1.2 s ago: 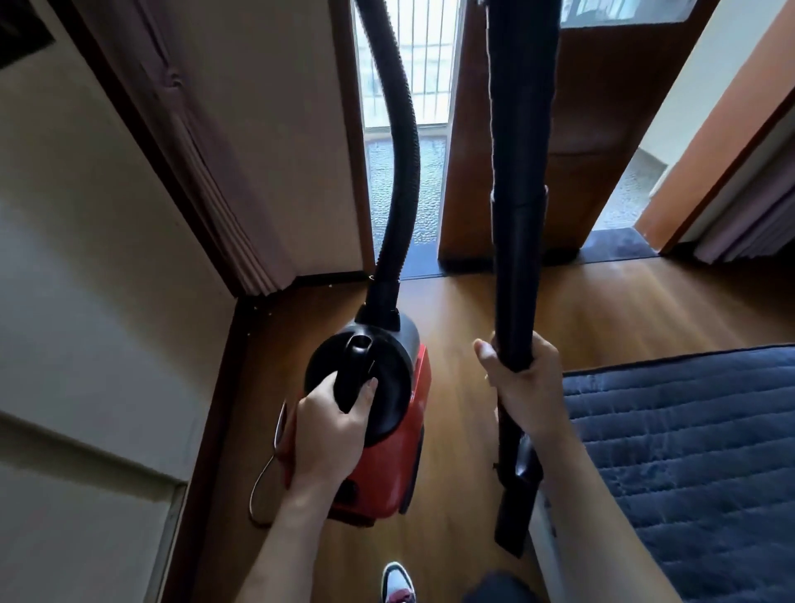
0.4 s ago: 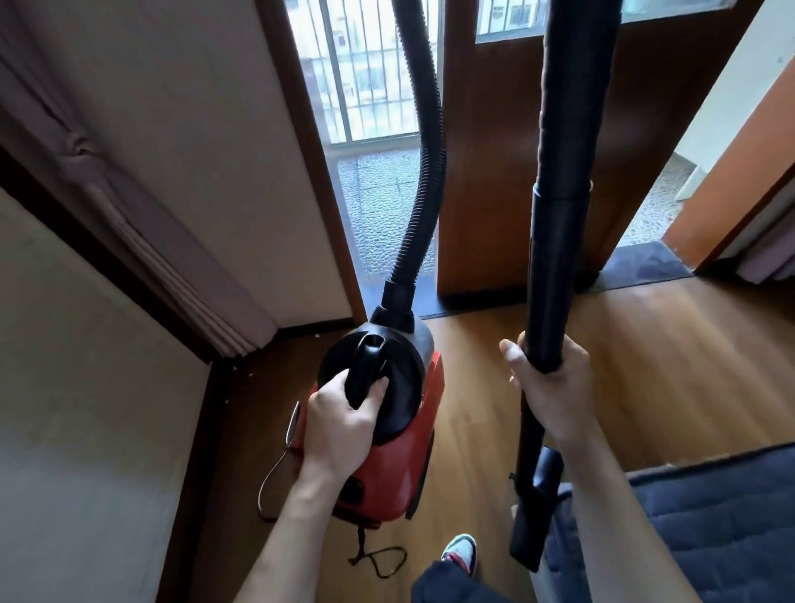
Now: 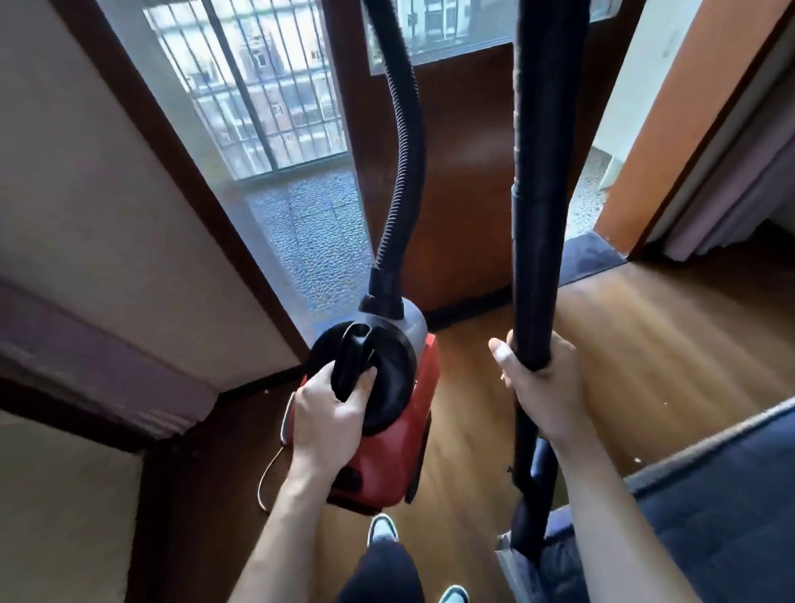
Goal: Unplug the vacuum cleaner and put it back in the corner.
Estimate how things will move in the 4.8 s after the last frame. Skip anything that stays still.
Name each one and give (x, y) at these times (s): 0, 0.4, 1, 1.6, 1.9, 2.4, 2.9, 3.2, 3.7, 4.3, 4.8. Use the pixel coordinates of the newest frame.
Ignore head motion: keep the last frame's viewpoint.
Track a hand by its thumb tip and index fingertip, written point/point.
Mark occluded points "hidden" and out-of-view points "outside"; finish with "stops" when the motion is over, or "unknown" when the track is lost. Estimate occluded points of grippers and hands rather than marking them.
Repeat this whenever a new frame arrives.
red and black canister vacuum cleaner: (370, 410) (442, 273) (530, 192) (691, 164) (747, 145) outside outside outside outside outside outside
black vacuum wand with floor nozzle: (537, 274) (584, 200) (693, 145) outside outside outside outside outside outside outside outside
left hand: (368, 371)/(361, 393) (446, 244)/(438, 261) (545, 176)/(538, 183) (712, 145)/(700, 158) (766, 128)/(758, 135) outside outside outside outside outside outside
right hand: (493, 345)/(512, 365) (545, 250)/(554, 271) (635, 172)/(637, 195) outside outside outside outside outside outside outside outside

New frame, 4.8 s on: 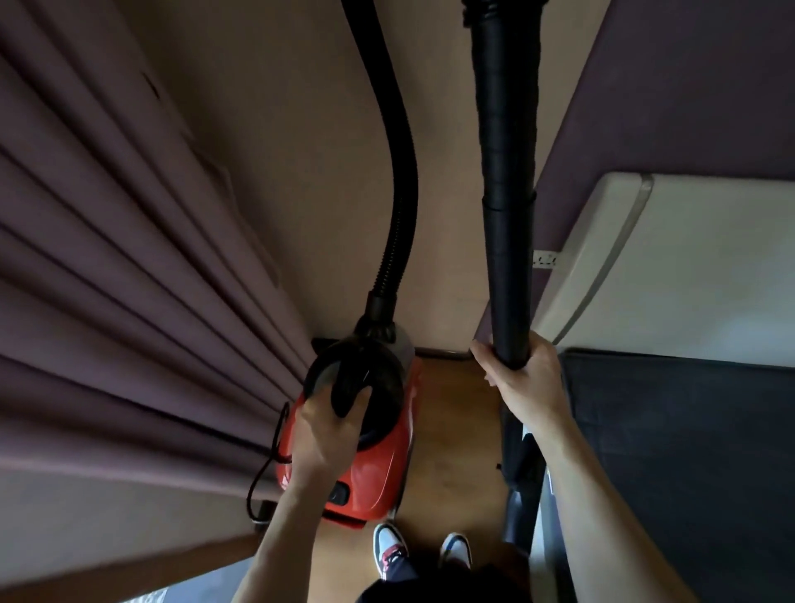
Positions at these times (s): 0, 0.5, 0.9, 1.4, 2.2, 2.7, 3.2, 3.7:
red and black canister vacuum cleaner: (356, 430) (364, 432) (368, 439) (389, 441) (403, 441) (403, 429) stops
black vacuum wand with floor nozzle: (509, 286) (458, 270) (431, 298) (430, 319) (430, 333) stops
left hand: (363, 388)/(343, 361) (368, 397)/(347, 383) (376, 422)/(362, 419) (395, 419)/(388, 420) (409, 417)/(399, 413) (408, 405)/(401, 400) (408, 404)/(402, 396) (412, 407)/(398, 404)
right hand: (475, 344)/(495, 363) (443, 336)/(450, 333) (420, 337)/(430, 337) (413, 330)/(421, 334) (412, 346)/(418, 341) stops

